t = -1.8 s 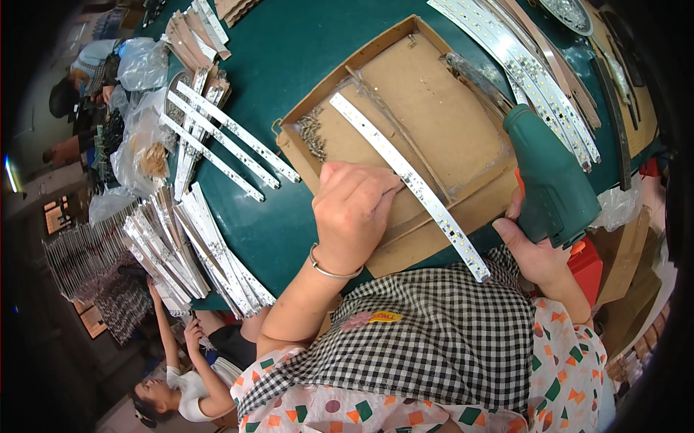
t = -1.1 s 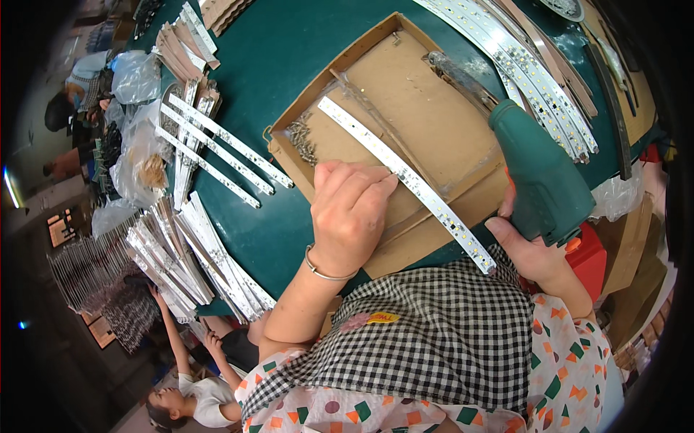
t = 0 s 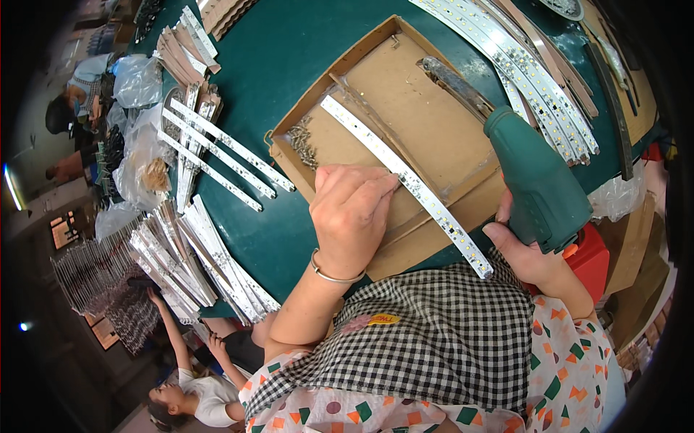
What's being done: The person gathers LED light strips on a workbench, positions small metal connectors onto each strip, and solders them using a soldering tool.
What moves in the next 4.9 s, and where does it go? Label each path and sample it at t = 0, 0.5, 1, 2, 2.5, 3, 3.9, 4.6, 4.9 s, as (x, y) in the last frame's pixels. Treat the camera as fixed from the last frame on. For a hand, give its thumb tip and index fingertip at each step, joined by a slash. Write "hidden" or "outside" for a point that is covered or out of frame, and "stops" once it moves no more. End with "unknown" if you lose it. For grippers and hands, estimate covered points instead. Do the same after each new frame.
green soldering gun: (526, 165) (529, 165) (517, 157) (415, 186) (500, 150) (512, 152) (529, 165) (544, 190) (545, 189)
white LED strip: (411, 180) (412, 183) (413, 183) (395, 183) (410, 181) stops
left hand: (391, 183)/(390, 181) (388, 189)/(396, 182) (392, 201)/(402, 188) (414, 238)/(418, 236) (390, 185)/(387, 178) (390, 184)/(386, 173) (395, 184)/(394, 176) (397, 184)/(394, 182) (396, 183)/(395, 185)
right hand: (487, 226)/(499, 210) (486, 229)/(497, 209) (481, 226)/(492, 192) (449, 249)/(431, 175) (483, 213)/(480, 193) (494, 201)/(491, 177) (500, 231)/(499, 191) (530, 264)/(534, 210) (531, 262)/(536, 206)

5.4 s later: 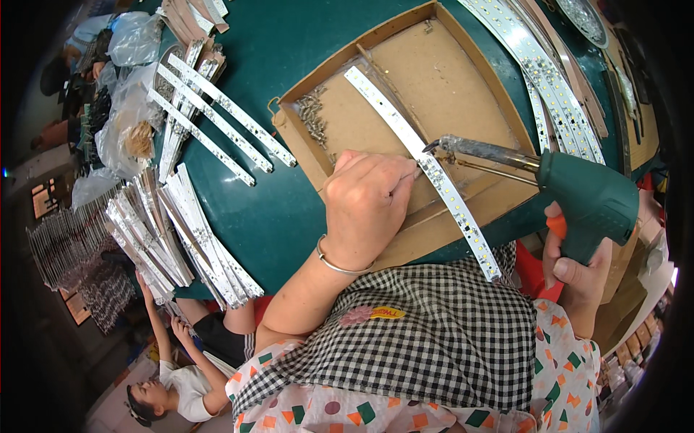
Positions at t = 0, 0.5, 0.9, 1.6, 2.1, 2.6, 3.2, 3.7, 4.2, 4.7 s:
green soldering gun: (575, 188) (625, 174) (599, 107) (638, 130) (556, 165) (513, 184) (528, 173) (534, 170) (538, 167) (542, 166)
white LED strip: (430, 167) (435, 164) (396, 143) (186, 152) (195, 154) stops
white LED strip: hidden hidden hidden (553, 62) (446, 163) (411, 180) (414, 181) (415, 182) (414, 179) (416, 172)
left hand: (408, 171)/(409, 171) (401, 197)/(400, 178) (438, 270)/(465, 244) (215, 174)/(223, 165) (329, 184)/(329, 175) (362, 188)/(364, 187) (392, 181)/(387, 174) (393, 184)/(393, 178) (390, 184)/(385, 172) (396, 180)/(392, 174)
right hand: (551, 265)/(553, 212) (587, 250)/(595, 168) (575, 141)/(604, 110) (596, 167)/(618, 125) (504, 239)/(523, 190) (474, 243)/(490, 209) (481, 236)/(495, 215) (489, 230)/(504, 216) (493, 236)/(506, 202) (495, 233)/(512, 179)

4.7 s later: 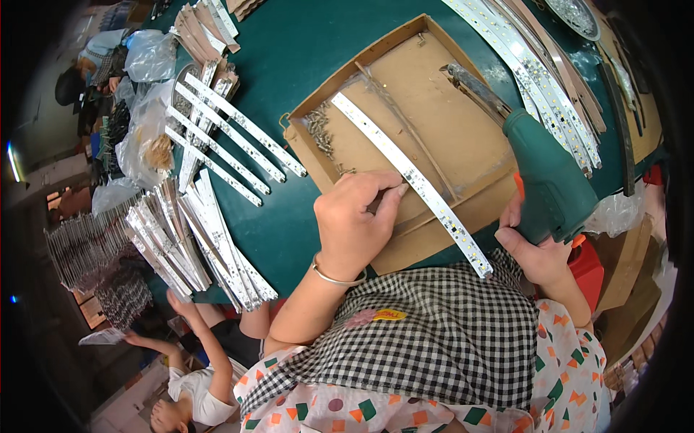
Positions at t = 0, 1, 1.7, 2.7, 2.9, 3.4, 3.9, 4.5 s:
green soldering gun: (540, 167) (545, 167) (554, 204) (543, 200) (559, 185) (626, 160) (602, 117) (589, 92)
white LED strip: (416, 179) (419, 179) (418, 176) (421, 177) (420, 178) (420, 175) (410, 178) (211, 175)
left hand: (399, 186)/(395, 181) (399, 179)/(394, 172) (398, 182)/(399, 179) (398, 181)/(401, 180) (398, 185)/(400, 180) (386, 191)/(385, 179) (440, 262)/(469, 239) (240, 194)/(246, 183)
right hand: (497, 235)/(510, 181) (499, 234)/(511, 219) (537, 277)/(536, 213) (530, 267)/(537, 224) (535, 264)/(534, 214) (589, 244)/(587, 162) (578, 154)/(597, 124) (583, 129)/(601, 99)

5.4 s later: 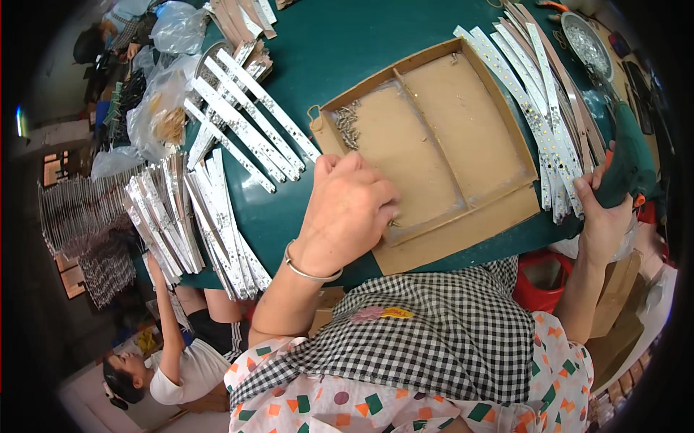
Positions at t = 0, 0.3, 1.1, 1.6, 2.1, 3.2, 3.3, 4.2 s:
green soldering gun: (630, 152) (643, 170) (537, 230) (518, 174) (521, 166) (512, 184) (523, 178) (556, 191)
white LED strip: (539, 114) (536, 112) (438, 183) (455, 191) (454, 184) (443, 187) (439, 188) (437, 187)
left hand: (387, 208)/(391, 197) (379, 209)/(376, 210) (387, 186)/(401, 174) (458, 220)/(464, 191) (466, 228)/(470, 213) (418, 207)/(413, 202) (408, 195)/(404, 190) (410, 190)/(410, 187)
right hand: (577, 181)/(604, 145) (579, 205)/(612, 160) (496, 250)/(508, 254) (470, 229)/(474, 215) (474, 228)/(483, 206) (474, 239)/(480, 193) (481, 225)/(483, 216) (510, 252)/(522, 195)

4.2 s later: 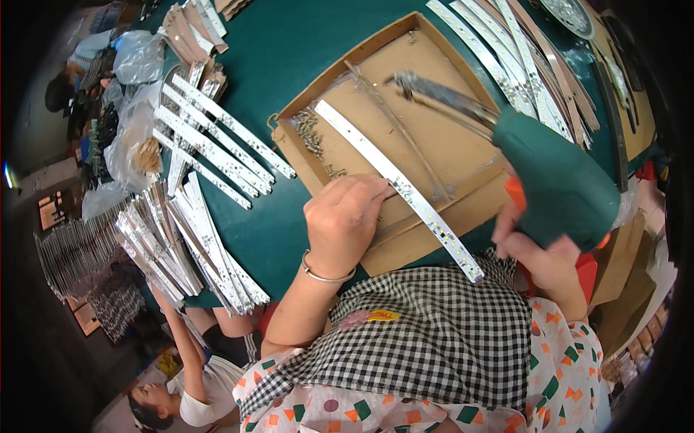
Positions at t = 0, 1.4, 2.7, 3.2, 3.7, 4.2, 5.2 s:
green soldering gun: (544, 168) (528, 199) (572, 110) (584, 109) (597, 157) (496, 172) (510, 172)
white LED strip: (403, 186) (402, 183) (393, 159) (224, 136) stops
white LED strip: hidden hidden hidden hidden (446, 145) (406, 177) (408, 176)
left hand: (384, 187)/(382, 185) (386, 191)/(384, 188) (442, 276)/(457, 257) (248, 167)/(259, 155) (297, 189)/(302, 174) (376, 217)/(380, 212) (386, 174)/(383, 167)
right hand: (499, 242)/(506, 177) (516, 269)/(521, 215) (551, 139)/(582, 109) (562, 142)/(587, 120) (533, 226)/(556, 165) (465, 236)/(475, 208) (477, 229)/(487, 212)

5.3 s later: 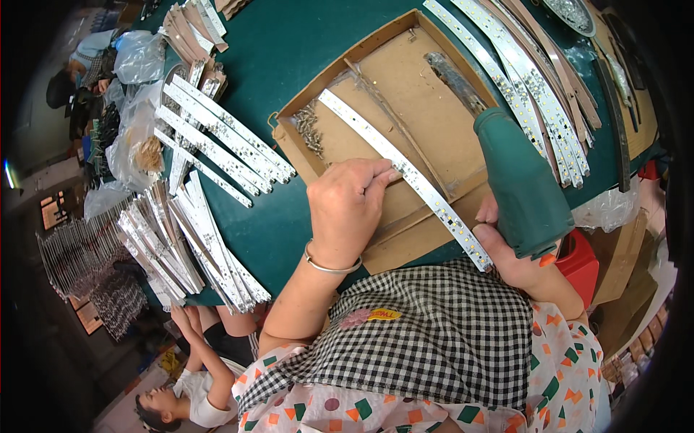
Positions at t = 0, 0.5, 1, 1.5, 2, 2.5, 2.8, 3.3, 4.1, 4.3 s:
green soldering gun: (515, 171) (628, 175) (586, 177) (541, 196) (532, 192) (535, 194) (559, 178) (621, 149) (559, 115) (594, 118)
white LED strip: (410, 173) (410, 172) (414, 173) (414, 172) (415, 171) (416, 171) (413, 169) (419, 168) (246, 145) (224, 136)
left hand: (389, 170)/(386, 165) (392, 171)/(387, 167) (398, 174)/(395, 168) (397, 176)/(393, 171) (394, 174)/(394, 172) (396, 175)/(396, 173) (393, 174)/(395, 172) (390, 208)/(393, 186) (308, 202)/(321, 179) (248, 177)/(260, 164)
right hand: (483, 229)/(492, 213) (555, 234)/(589, 161) (533, 246)/(548, 200) (527, 271)/(534, 210) (523, 260)/(530, 231) (520, 259)/(533, 214) (539, 254)/(545, 191) (573, 228)/(582, 146) (555, 152)/(572, 112) (560, 160)/(578, 126)

